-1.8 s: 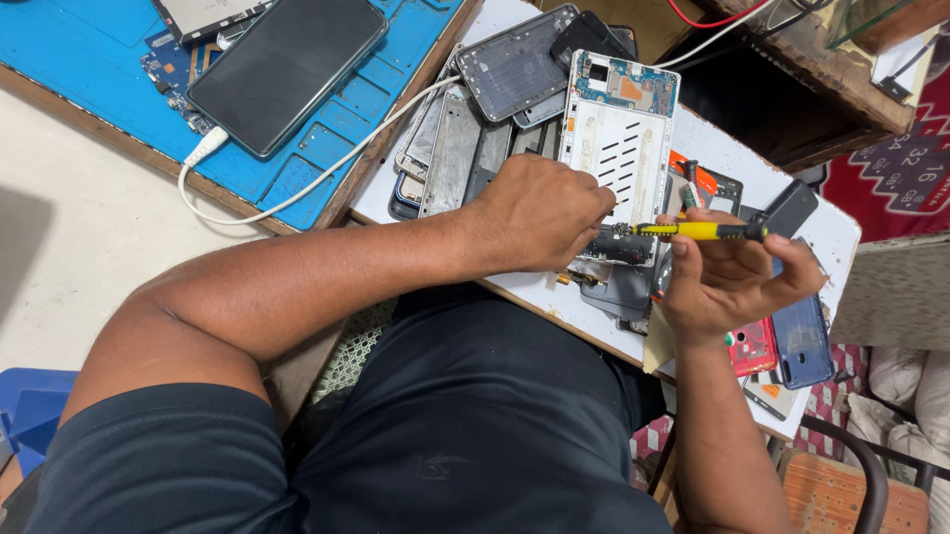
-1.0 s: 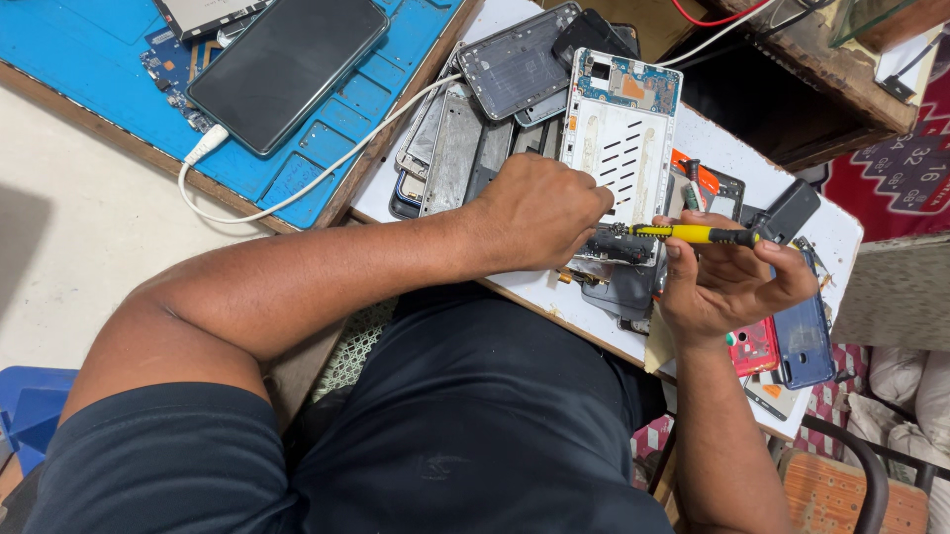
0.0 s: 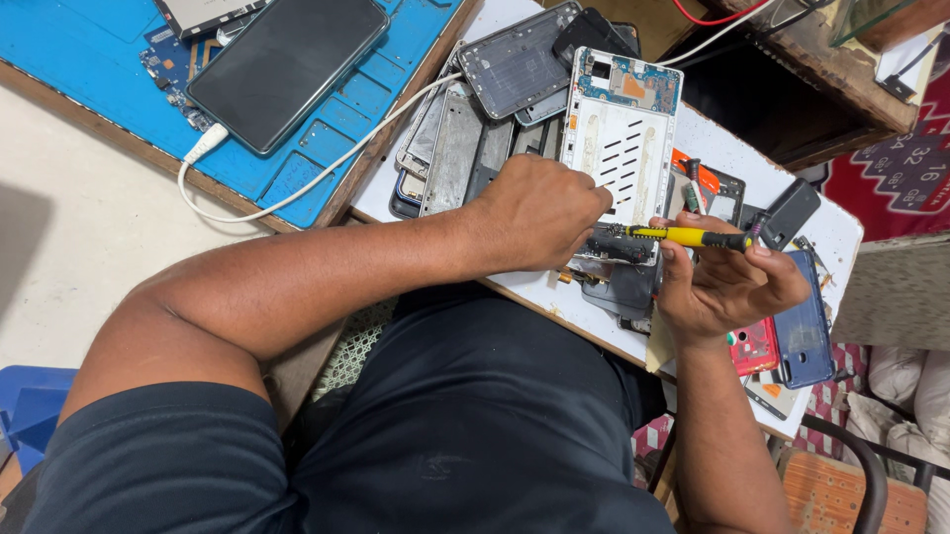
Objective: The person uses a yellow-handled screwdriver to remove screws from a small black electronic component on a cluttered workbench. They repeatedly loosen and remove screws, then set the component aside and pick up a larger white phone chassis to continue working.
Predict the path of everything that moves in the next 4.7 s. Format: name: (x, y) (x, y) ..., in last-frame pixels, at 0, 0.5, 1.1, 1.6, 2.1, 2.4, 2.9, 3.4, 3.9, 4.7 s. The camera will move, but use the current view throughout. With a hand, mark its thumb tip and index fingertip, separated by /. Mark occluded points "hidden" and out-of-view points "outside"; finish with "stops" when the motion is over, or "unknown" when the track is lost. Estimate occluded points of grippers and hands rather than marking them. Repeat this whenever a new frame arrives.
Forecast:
yellow-handled screwdriver: (684, 236) (683, 234) (674, 222) (670, 219) (666, 216) (664, 226) (629, 222) (550, 127) (538, 125) (692, 216)
white phone chassis: (617, 156) (620, 155) (621, 154) (621, 154) (620, 153) (618, 153) (618, 158) (620, 153) (641, 138) (641, 152)
left hand: (583, 227)/(583, 211) (581, 236)/(581, 210) (575, 240)/(566, 219) (573, 237)/(566, 218) (574, 237)/(564, 218) (571, 236)/(564, 216) (574, 245)/(565, 219) (575, 246)/(567, 217) (558, 264)/(550, 227) (557, 266)/(565, 217)
right hand: (672, 241)/(751, 249) (671, 240)/(749, 248) (663, 231)/(731, 232) (655, 228)/(720, 228) (648, 224)/(713, 224) (635, 229)/(714, 224) (598, 223)/(642, 209) (631, 196)/(644, 188) (528, 149)/(537, 88) (676, 220)/(746, 218)

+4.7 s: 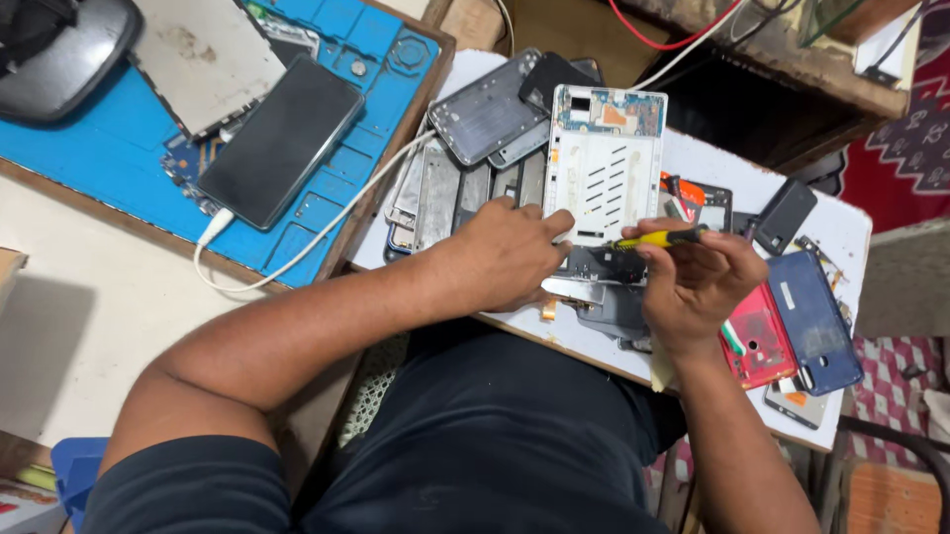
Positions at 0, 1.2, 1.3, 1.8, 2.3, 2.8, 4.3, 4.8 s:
yellow-handled screwdriver: (656, 239) (617, 244) (609, 254) (597, 255) (606, 257) (608, 242) (733, 278) (704, 275)
white phone chassis: (604, 185) (592, 183) (594, 185) (589, 185) (592, 188) (600, 186) (598, 249) (654, 162)
left hand: (542, 300)/(544, 253) (535, 303)/(529, 258) (533, 302)/(527, 258) (532, 296)/(525, 258) (533, 295)/(530, 256) (539, 298)/(538, 261) (609, 198)/(600, 147) (557, 123)/(565, 110)
right hand: (646, 244)/(703, 235) (592, 254)/(664, 236) (601, 256)/(639, 253) (593, 265)/(629, 265) (594, 267)/(640, 268) (598, 256)/(635, 243) (721, 293)/(725, 263) (688, 283)/(697, 258)

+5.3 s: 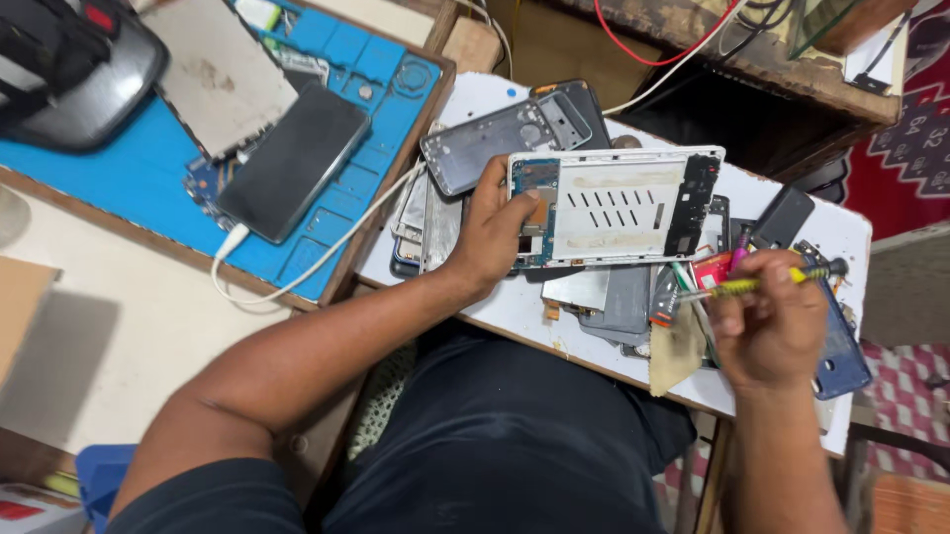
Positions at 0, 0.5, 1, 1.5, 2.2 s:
yellow-handled screwdriver: (757, 283) (671, 286) (659, 279) (686, 266) (617, 308)
left hand: (533, 196)/(537, 169) (536, 214)/(545, 176) (540, 217)/(547, 185) (540, 221)/(542, 189) (534, 215)/(535, 179)
right hand: (773, 268)/(751, 264) (659, 275)/(665, 247) (646, 248)/(650, 225) (662, 234)/(659, 214) (596, 288)/(586, 277)

